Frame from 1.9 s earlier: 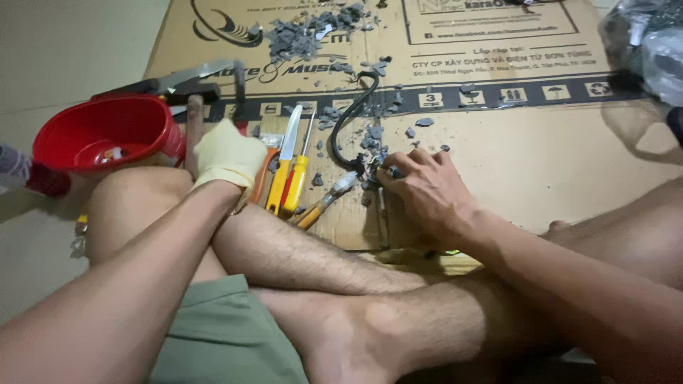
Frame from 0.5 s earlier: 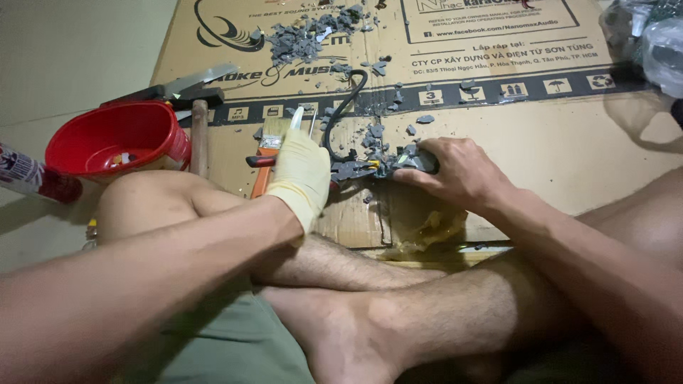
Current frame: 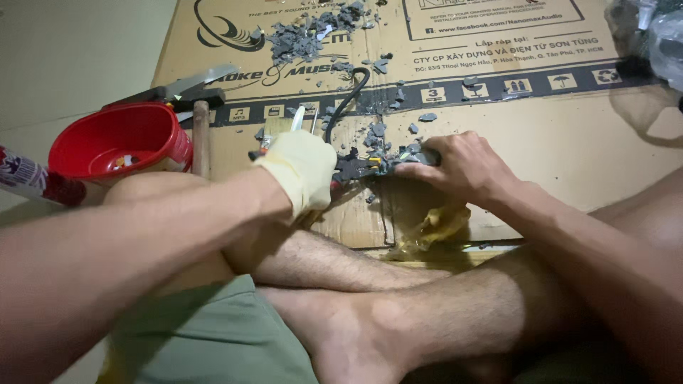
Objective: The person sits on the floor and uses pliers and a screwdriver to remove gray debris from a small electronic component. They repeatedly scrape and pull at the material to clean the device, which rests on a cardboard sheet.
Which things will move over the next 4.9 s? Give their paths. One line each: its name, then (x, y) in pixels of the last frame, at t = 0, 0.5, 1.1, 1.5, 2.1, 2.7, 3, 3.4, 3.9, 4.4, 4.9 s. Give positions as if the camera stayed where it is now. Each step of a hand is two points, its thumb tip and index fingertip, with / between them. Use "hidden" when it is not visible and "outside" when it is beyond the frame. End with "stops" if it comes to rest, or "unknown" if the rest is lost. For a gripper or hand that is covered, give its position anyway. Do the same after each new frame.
red and black pliers: (326, 169) (344, 174) (332, 177) (351, 192) (345, 199) (348, 199) (348, 197) (363, 205) (354, 174) (355, 181) (319, 151)
left hand: (318, 192)/(315, 176) (345, 191)/(333, 183) (324, 181)/(317, 177) (374, 224)/(344, 240) (377, 190)/(355, 197) (376, 186)/(361, 194) (377, 185)/(359, 194) (392, 208)/(375, 209) (363, 196)/(349, 200) (344, 183)/(340, 188) (312, 148)/(314, 141)
right hand: (400, 173)/(430, 169) (408, 142)/(425, 158) (390, 164)/(422, 157) (383, 166)/(420, 163) (385, 149)/(417, 150) (394, 140)/(419, 143) (400, 142)/(422, 142) (403, 171)/(427, 150) (406, 166)/(434, 150) (397, 173)/(427, 154) (403, 165)/(426, 146)

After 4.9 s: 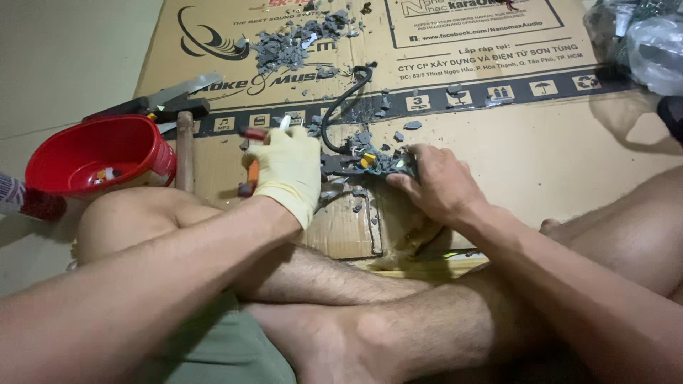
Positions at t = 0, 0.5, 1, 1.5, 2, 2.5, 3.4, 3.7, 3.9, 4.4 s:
red and black pliers: (304, 163) (304, 149) (314, 144) (318, 138) (317, 140) (318, 172) (316, 214) (320, 220) (319, 198) (295, 161)
gray-coated electronic component with black cables: (395, 164) (395, 169) (395, 171) (394, 174) (394, 175) (390, 177) (383, 174) stops
left hand: (297, 161)/(299, 154) (297, 139)/(303, 136) (314, 138)/(321, 138) (319, 129)/(332, 125) (319, 129)/(327, 130) (302, 167)/(306, 162) (346, 194)/(334, 206) (353, 207)/(348, 213) (339, 193)/(335, 205) (292, 177)/(289, 154)
right hand: (387, 176)/(410, 156) (393, 177)/(407, 159) (394, 181)/(404, 158) (394, 184)/(401, 158) (394, 183)/(400, 158) (393, 186)/(399, 158) (381, 184)/(404, 166) stops

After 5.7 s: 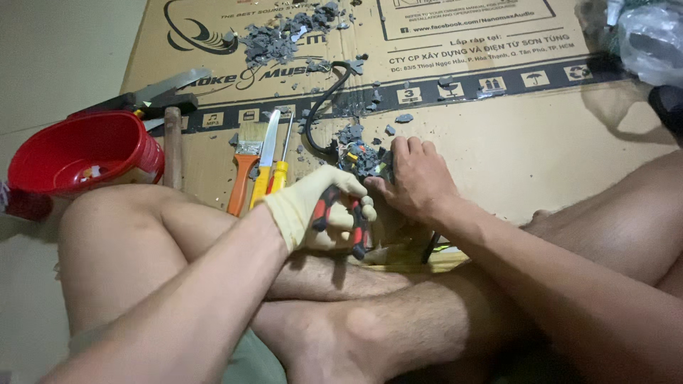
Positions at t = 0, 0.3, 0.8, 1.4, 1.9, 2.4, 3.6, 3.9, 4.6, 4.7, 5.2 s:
red and black pliers: (344, 208) (342, 183) (315, 145) (284, 148) (289, 160) (286, 135) (299, 131) (294, 156) (319, 206) (322, 204) (303, 189)
gray-coated electronic component with black cables: (374, 163) (383, 152) (375, 157) (379, 159) (378, 160) (376, 162) (376, 160) (375, 163) stops
left hand: (373, 199)/(373, 201) (353, 143)/(363, 148) (321, 190)/(317, 185) (282, 142)/(280, 138) (288, 149)/(289, 149) (283, 135)/(299, 124) (298, 119)/(304, 120) (295, 154)/(292, 147) (334, 216)/(323, 219) (340, 221)/(328, 225) (342, 167)/(338, 201)
right hand: (371, 176)/(396, 154) (380, 165)/(398, 155) (368, 166)/(395, 155) (371, 168)/(397, 156) (371, 171)/(397, 156) (369, 175)/(396, 154) (370, 171)/(396, 155) (368, 177)/(395, 154) (381, 161)/(392, 138) (382, 162)/(378, 138) (412, 128)/(402, 140)

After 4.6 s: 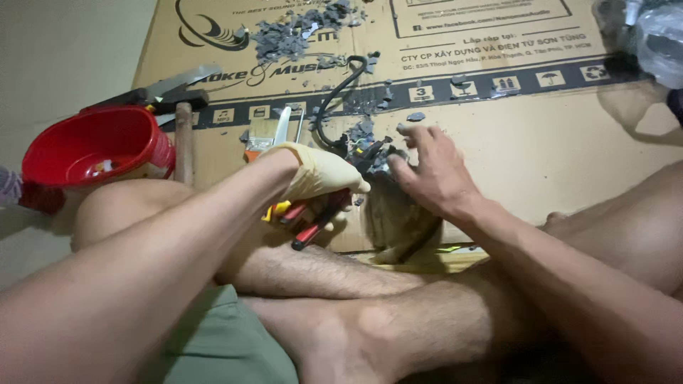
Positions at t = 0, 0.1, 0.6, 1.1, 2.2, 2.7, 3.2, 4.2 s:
red and black pliers: (329, 203) (332, 201) (308, 189) (255, 188) (268, 176) (289, 151) (250, 158) (235, 156)
gray-coated electronic component with black cables: (384, 162) (388, 162) (386, 165) (386, 165) (386, 165) (398, 160) (398, 171) (398, 172)
amber-handled flat screwdriver: (311, 201) (311, 201) (311, 201) (311, 201) (311, 201) (311, 201) (311, 201) (323, 188)
left hand: (343, 213)/(332, 216) (350, 218)/(337, 221) (353, 163)/(348, 197) (310, 148)/(317, 160) (307, 142)/(305, 160) (332, 175)/(310, 179) (281, 157)/(258, 160) (342, 182)/(331, 190)
right hand: (391, 158)/(403, 135) (392, 159)/(389, 134) (424, 125)/(414, 137) (308, 153)/(310, 157) (335, 112)/(343, 112) (405, 187)/(414, 147) (397, 195)/(411, 155) (399, 193)/(414, 155)

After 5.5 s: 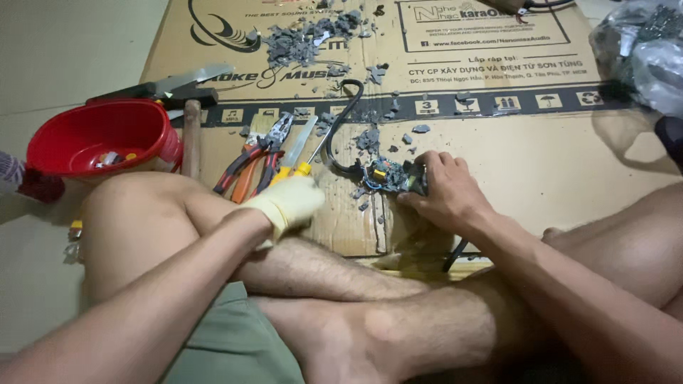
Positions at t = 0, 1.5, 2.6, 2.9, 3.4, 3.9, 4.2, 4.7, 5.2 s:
gray-coated electronic component with black cables: (400, 177) (415, 176) (416, 172) (420, 168) (423, 167) (439, 162) (436, 164) (426, 167) (415, 170)
amber-handled flat screwdriver: hidden hidden (244, 135) (243, 134) hidden hidden hidden (328, 158) (315, 156)
orange-handled paintbrush: (252, 153) hidden hidden (249, 142) (253, 148) (330, 149) (348, 182) (332, 148) (293, 121)
yellow-handled screwdriver: (305, 166) (285, 150) (296, 170) stops
left hand: (321, 201)/(319, 203) (281, 158)/(257, 159) (249, 155)/(233, 153) (253, 165)/(234, 156) (256, 184)/(237, 166) (323, 173)/(329, 172) (344, 191)/(333, 190) (334, 162)/(311, 164) (279, 124)/(262, 130)
right hand: (406, 198)/(421, 164) (415, 196)/(442, 167) (417, 192)/(441, 163) (415, 188)/(447, 165) (419, 184)/(450, 165) (433, 176)/(468, 164) (428, 185)/(464, 169) (426, 187)/(454, 165) (413, 190)/(438, 166)

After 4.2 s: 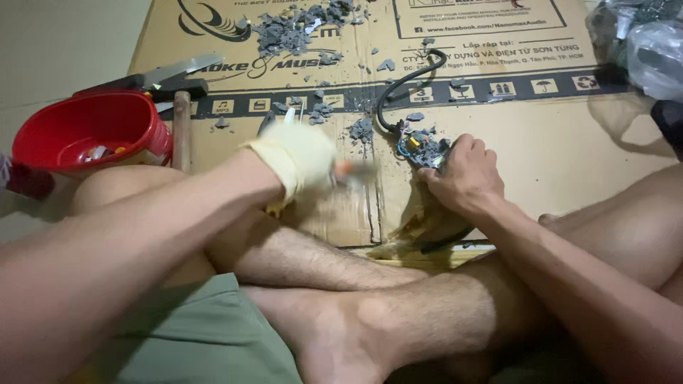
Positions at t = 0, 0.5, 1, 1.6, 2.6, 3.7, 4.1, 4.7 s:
gray-coated electronic component with black cables: (429, 150) (419, 153) (408, 156) (407, 159) (406, 158) (448, 138) (453, 129) (448, 131)
amber-handled flat screwdriver: hidden (319, 146) (306, 145) (291, 143) hidden (370, 179) (376, 129) hidden
orange-handled paintbrush: (339, 170) (322, 134) (282, 108) (291, 134) (293, 78) (387, 179) (386, 136) (375, 107)
yellow-handled screwdriver: (277, 151) (277, 151) (277, 151) (304, 86) (231, 107) stops
left hand: (336, 179)/(325, 178) (325, 150)/(302, 153) (268, 111)/(251, 119) (278, 151)/(264, 138) (296, 99)/(278, 103) (375, 188)/(365, 189) (390, 148)/(375, 158) (377, 113)/(359, 119)
right hand: (421, 171)/(458, 155) (420, 174)/(448, 151) (407, 177)/(432, 152) (411, 181)/(433, 149) (410, 181)/(432, 151) (440, 154)/(478, 141) (447, 148)/(482, 131) (437, 155)/(476, 133)

